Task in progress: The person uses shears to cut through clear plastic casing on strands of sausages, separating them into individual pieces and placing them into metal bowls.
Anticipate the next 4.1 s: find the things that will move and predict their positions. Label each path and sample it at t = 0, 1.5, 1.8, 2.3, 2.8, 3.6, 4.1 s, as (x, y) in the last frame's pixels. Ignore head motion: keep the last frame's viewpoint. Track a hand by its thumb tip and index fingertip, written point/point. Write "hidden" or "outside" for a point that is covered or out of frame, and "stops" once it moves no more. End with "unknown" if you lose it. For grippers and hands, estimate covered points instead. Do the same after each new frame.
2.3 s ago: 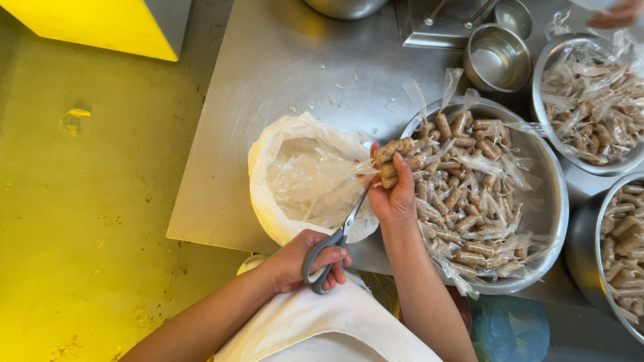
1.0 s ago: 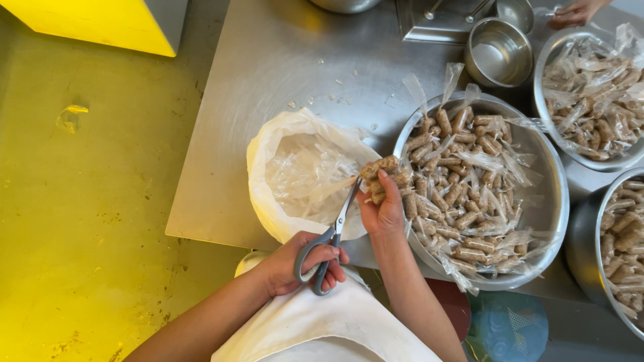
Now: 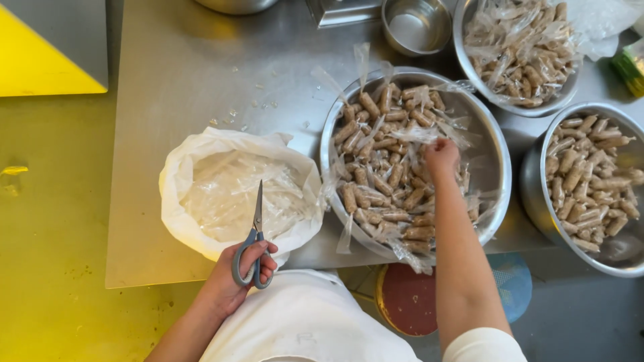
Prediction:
gray-handled scissors: (256, 234) (249, 231) (249, 231) (278, 237) (292, 246) (250, 201) (251, 244)
bunch of sausages in clear casing: hidden (428, 172) (426, 173) (445, 163) (400, 163) (292, 209) (311, 184)
left hand: (266, 242)/(275, 253) (259, 239)/(267, 249) (260, 240)/(267, 249) (289, 254)/(289, 256) (291, 270)/(282, 273) (269, 226)/(261, 202) (257, 271)/(254, 260)
right hand: (433, 146)/(435, 143) (418, 184)/(437, 169) (417, 194)/(427, 164) (431, 174)/(451, 160) (381, 173)/(387, 154) (281, 238)/(278, 206) (306, 210)/(314, 186)

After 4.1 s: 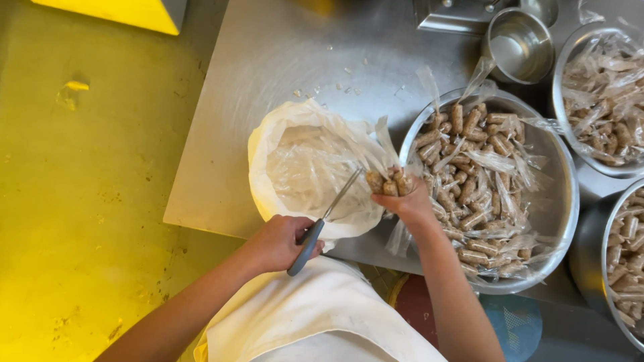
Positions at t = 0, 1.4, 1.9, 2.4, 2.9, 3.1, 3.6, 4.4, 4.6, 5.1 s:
gray-handled scissors: (320, 223) (306, 236) (305, 230) (322, 222) (349, 231) (345, 235) (340, 237) (331, 231) (334, 233) (340, 234)
bunch of sausages in clear casing: (389, 182) (363, 187) (352, 190) (390, 156) (393, 156) (399, 158) (391, 162) (389, 169) (389, 170) (396, 184)
left hand: (323, 250)/(317, 239) (301, 260)/(298, 258) (304, 253)/(303, 255) (324, 245)/(332, 257) (355, 253)/(355, 265) (352, 255)/(352, 268) (347, 260)/(347, 271) (336, 246)/(337, 260) (340, 252)/(342, 264) (339, 256)/(344, 267)
right hand: (378, 206)/(392, 185) (368, 197)/(364, 182) (365, 201)/(361, 187) (388, 157)/(393, 146) (401, 148)/(393, 142) (408, 149)/(400, 143) (395, 156)/(391, 150) (385, 168)/(387, 160) (388, 168)/(386, 160) (400, 181)/(397, 173)

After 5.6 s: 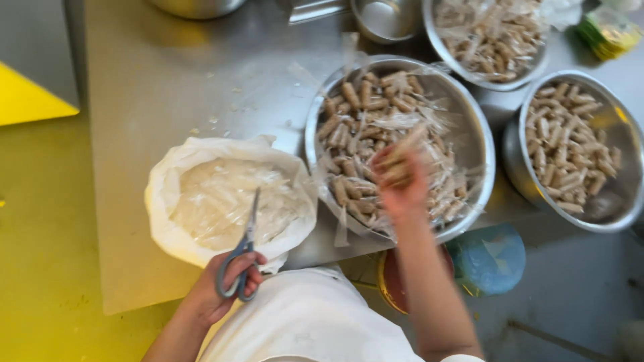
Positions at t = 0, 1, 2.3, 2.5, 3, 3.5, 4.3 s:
gray-handled scissors: (247, 242) (285, 216) (307, 206) (296, 209) (300, 232) (245, 253) (243, 255)
bunch of sausages in clear casing: hidden hidden (406, 160) (428, 149) (356, 157) (290, 185) (276, 203)
left hand: (254, 254)/(263, 264) (296, 225)/(303, 231) (319, 216)/(323, 222) (309, 217)/(313, 224) (302, 257)/(293, 261) (252, 280)/(250, 279) (249, 281)/(248, 284)
right hand: (409, 153)/(400, 149) (405, 137)/(417, 122) (402, 182)/(411, 155) (420, 166)/(432, 140) (343, 178)/(343, 155) (294, 208)/(279, 183) (281, 222)/(273, 200)

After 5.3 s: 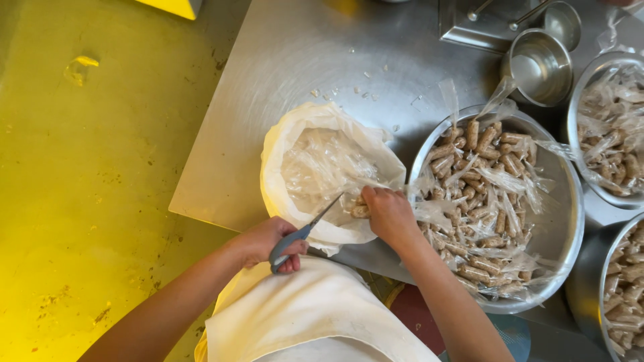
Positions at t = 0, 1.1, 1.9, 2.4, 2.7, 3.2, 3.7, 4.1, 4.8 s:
gray-handled scissors: (307, 229) (363, 232) (347, 228) (356, 239) (351, 242) (345, 234) (302, 147) (332, 100) (330, 77)
bunch of sausages in clear casing: (360, 206) (409, 160) (402, 171) (406, 176) (410, 176) (417, 186) hidden hidden hidden
left hand: (308, 250)/(306, 255) (366, 254)/(369, 267) (352, 245)/(355, 259) (358, 261)/(360, 275) (355, 263)/(355, 278) (351, 250)/(354, 262) (313, 187)/(307, 158) (315, 116)/(321, 95) (325, 97)/(327, 70)
right hand: (374, 212)/(370, 203) (417, 149)/(415, 147) (409, 165)/(407, 160) (413, 172)/(409, 166) (417, 173)/(415, 167) (426, 183)/(423, 177) (603, 245)/(572, 226) (391, 231)/(415, 202) (370, 209)/(370, 198)

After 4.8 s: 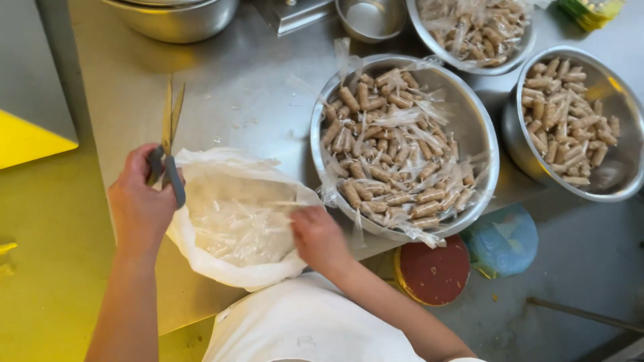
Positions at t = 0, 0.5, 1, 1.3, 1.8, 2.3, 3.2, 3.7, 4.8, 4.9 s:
gray-handled scissors: (167, 153) (176, 151) (144, 170) (195, 188) (265, 206) (265, 259) (259, 254) (275, 248) stops
white plastic bag of casing scraps: (245, 219) (252, 210) (253, 204) stops
single sausage in clear casing: hidden hidden hidden hidden (514, 51) (299, 191) (614, 103) hidden hidden hidden
left hand: (177, 171)/(159, 150) (190, 170)/(170, 147) (189, 180)/(159, 163) (221, 187)/(192, 172) (286, 225)/(264, 207) (275, 283)/(271, 288) (271, 268)/(274, 271) (287, 263)/(288, 265) (288, 268)/(288, 268) (290, 268)/(290, 268)
right hand: (295, 226)/(290, 216) (319, 221)/(329, 204) (521, 99)/(524, 97) (537, 84)/(545, 97) (507, 56)/(519, 52) (299, 197)/(299, 187) unknown

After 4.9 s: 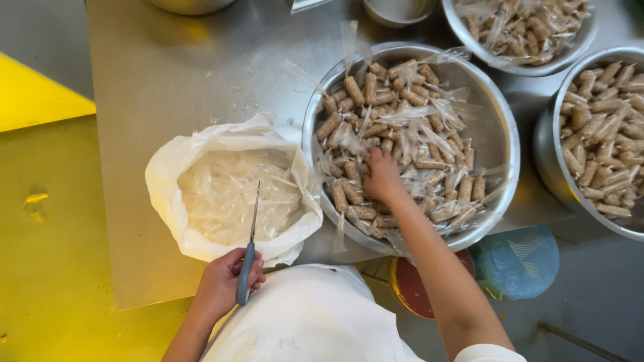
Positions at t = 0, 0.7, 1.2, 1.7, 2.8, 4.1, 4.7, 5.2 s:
gray-handled scissors: (251, 245) (254, 247) (258, 247) (265, 251) (275, 270) (235, 280) stops
bunch of sausages in clear casing: (366, 165) (380, 172) (381, 156) (438, 147) (348, 185) (287, 212) (282, 215) (277, 217)
left hand: (261, 263)/(262, 263) (261, 269)/(263, 263) (265, 270)/(264, 265) (273, 275)/(271, 268) (275, 301)/(270, 289) (233, 308)/(229, 304) (229, 306)/(226, 302) (226, 308)/(223, 304)
right hand: (370, 174)/(371, 147) (386, 176)/(386, 171) (380, 169)/(391, 150) (440, 158)/(448, 140) (341, 217)/(338, 181) (290, 240)/(282, 213) (284, 245)/(276, 221) (279, 246)/(269, 223)

